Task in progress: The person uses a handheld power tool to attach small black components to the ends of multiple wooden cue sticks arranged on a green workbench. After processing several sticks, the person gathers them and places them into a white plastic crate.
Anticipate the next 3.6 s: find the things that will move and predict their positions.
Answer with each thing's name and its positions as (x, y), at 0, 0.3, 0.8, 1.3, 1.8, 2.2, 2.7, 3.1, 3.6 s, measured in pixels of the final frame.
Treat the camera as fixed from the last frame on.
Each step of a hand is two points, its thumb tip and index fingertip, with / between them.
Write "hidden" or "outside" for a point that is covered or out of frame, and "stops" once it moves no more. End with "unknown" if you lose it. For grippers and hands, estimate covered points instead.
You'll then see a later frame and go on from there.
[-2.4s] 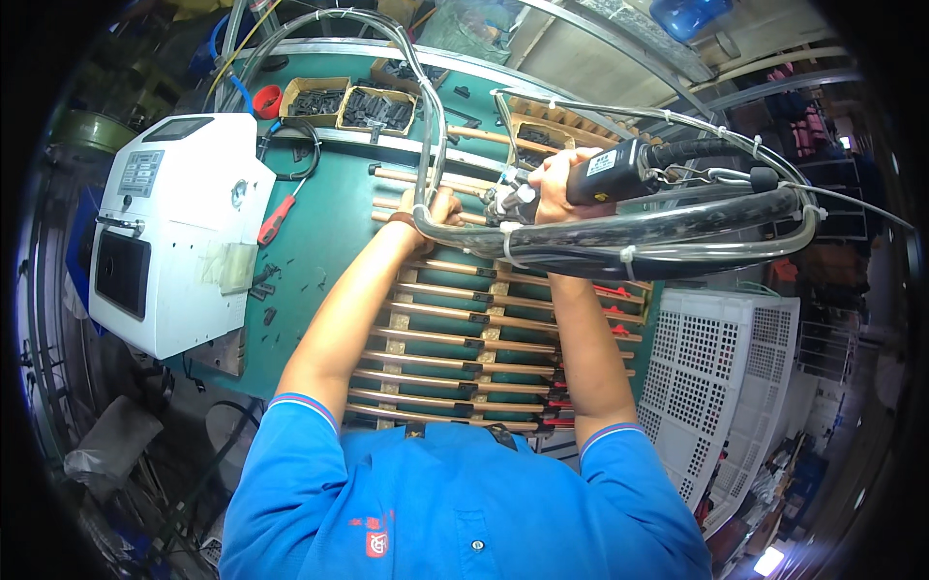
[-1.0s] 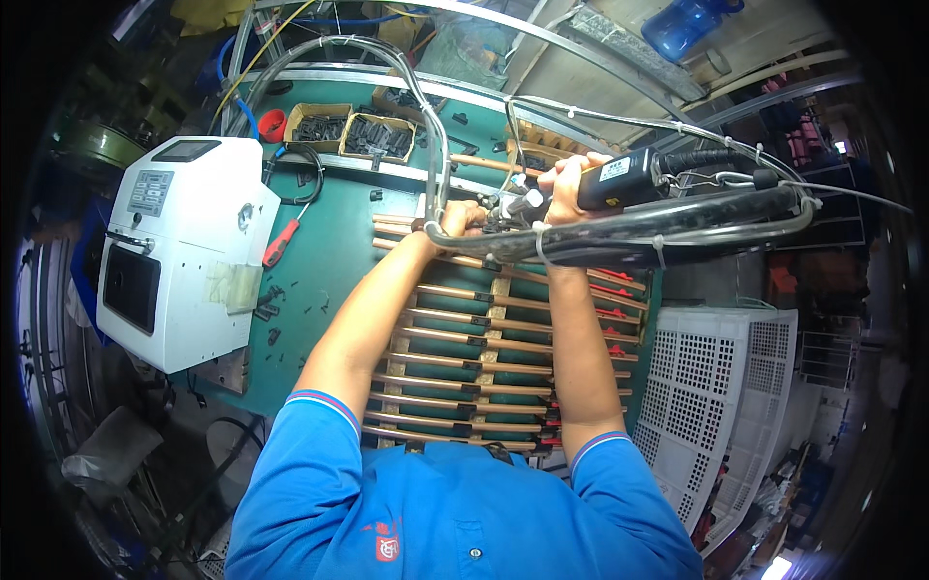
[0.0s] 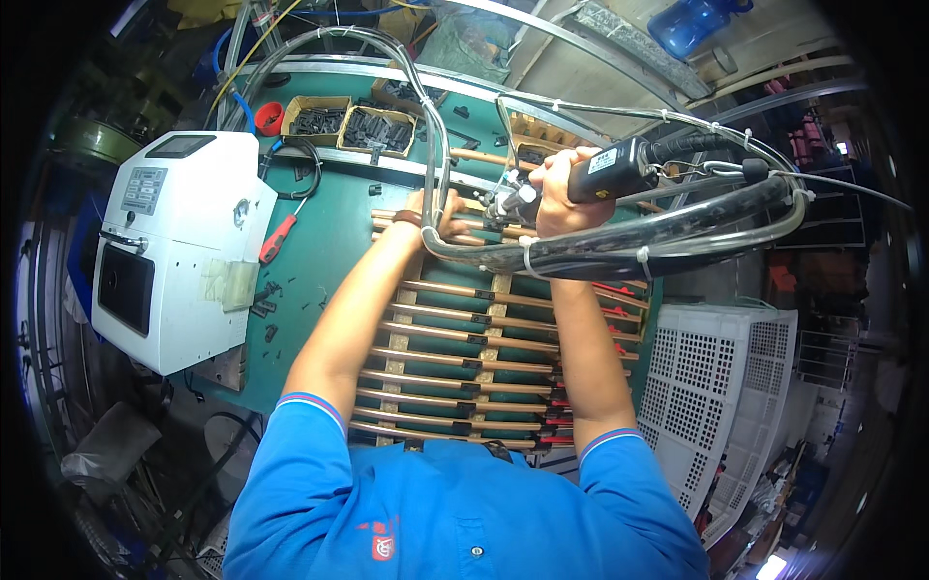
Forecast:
black power screwdriver with hoses: (581, 180) (560, 170) (576, 181) (721, 317) outside (677, 192) (661, 68) (644, 82) (685, 111)
left hand: (465, 228)/(463, 212) (457, 227)/(453, 217) (456, 226)/(453, 214) (413, 252)/(410, 234) (386, 380)/(395, 368) (395, 390)/(401, 376) (423, 435)/(425, 422) (406, 431)/(404, 417) (260, 335)/(254, 324)
right hand: (561, 159)/(580, 150) (544, 159)/(567, 150) (534, 160)/(544, 144) (667, 154)/(685, 139) (683, 309)/(690, 277) (656, 111)/(667, 119) (631, 38)/(641, 53) (623, 35)/(622, 42) (612, 205)/(620, 193)

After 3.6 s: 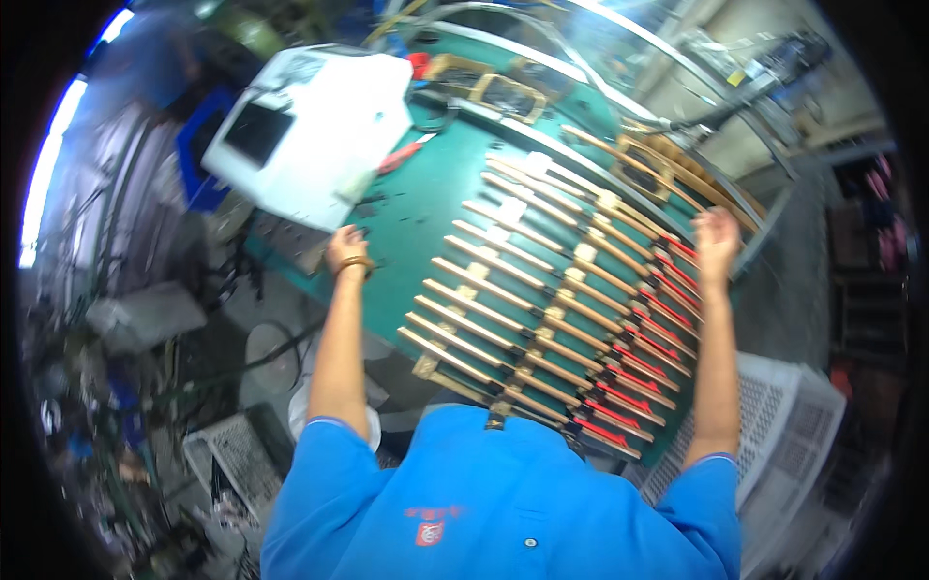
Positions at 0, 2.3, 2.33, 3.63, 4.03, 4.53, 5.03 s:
bundle of copper-colored rods with red and black fittings: (559, 304) (571, 329) (571, 326) (601, 302) (667, 394) (846, 531) (769, 458)
left hand: (354, 237)/(353, 226) (570, 328)/(577, 332) (570, 328)/(577, 331) (593, 301)/(609, 291) (670, 413)/(689, 376) unknown
right hand: (702, 217)/(711, 208) (610, 234)/(615, 224) (609, 241)/(609, 225) (610, 320)/(609, 296) (675, 451)/(713, 394) unknown

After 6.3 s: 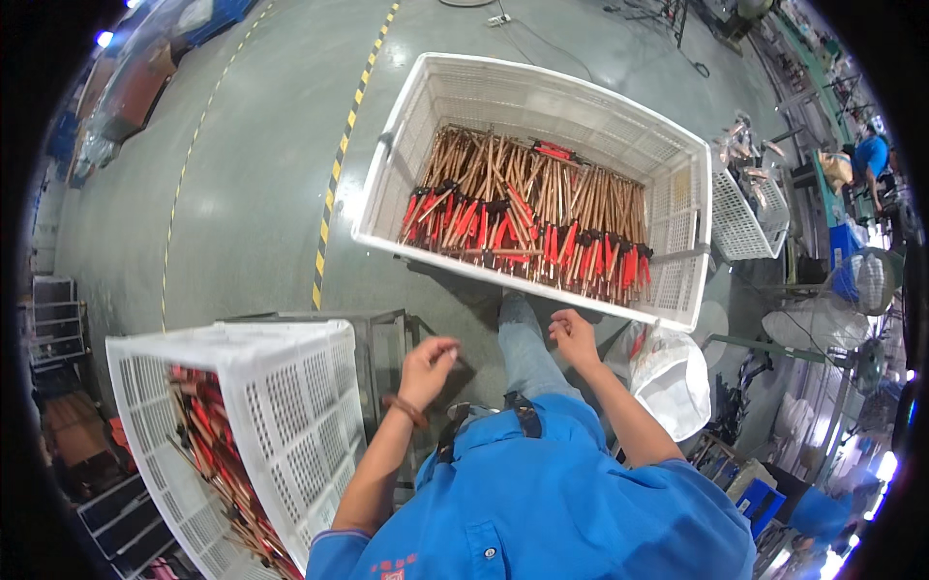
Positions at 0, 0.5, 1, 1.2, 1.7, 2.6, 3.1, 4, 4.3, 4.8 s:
bundle of copper-colored rods with red and black fittings: hidden (490, 201) (489, 207) (490, 205) (485, 208) (515, 155) (688, 126) outside outside (538, 579)
left hand: (452, 352)/(454, 345) (473, 205)/(459, 206) (497, 195)/(472, 199) (495, 192)/(484, 202) (492, 186)/(487, 203) (514, 141)/(521, 141) (676, 103)/(702, 126) outside outside outside
right hand: (556, 323)/(554, 316) (523, 215)/(539, 214) (493, 212)/(513, 219) (492, 195)/(511, 205) (490, 197)/(497, 213) (527, 161)/(541, 145) (693, 178)/(748, 143) outside outside outside

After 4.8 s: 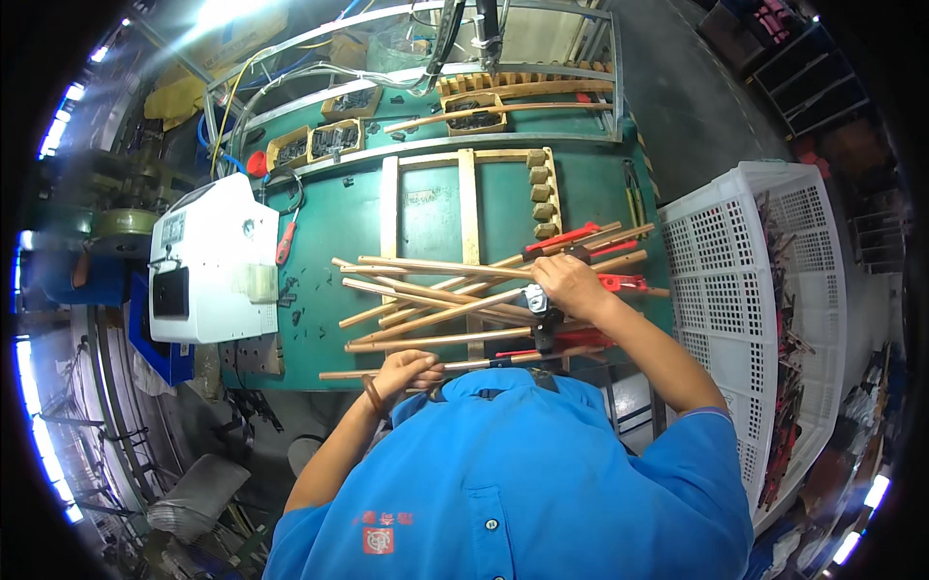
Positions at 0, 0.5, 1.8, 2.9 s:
copper-colored rod with red and black fitting: (501, 271) (492, 225) (474, 166) (490, 161)
copper-colored rod with red and black fitting: hidden (485, 226) (470, 171) (496, 175)
left hand: (431, 359)/(438, 360) (458, 247)/(465, 211) (440, 174)/(449, 161) (472, 188)/(471, 174)
right hand: (544, 279)/(543, 276) (569, 233)/(562, 222) (560, 161)/(565, 169) (583, 188)/(582, 171)

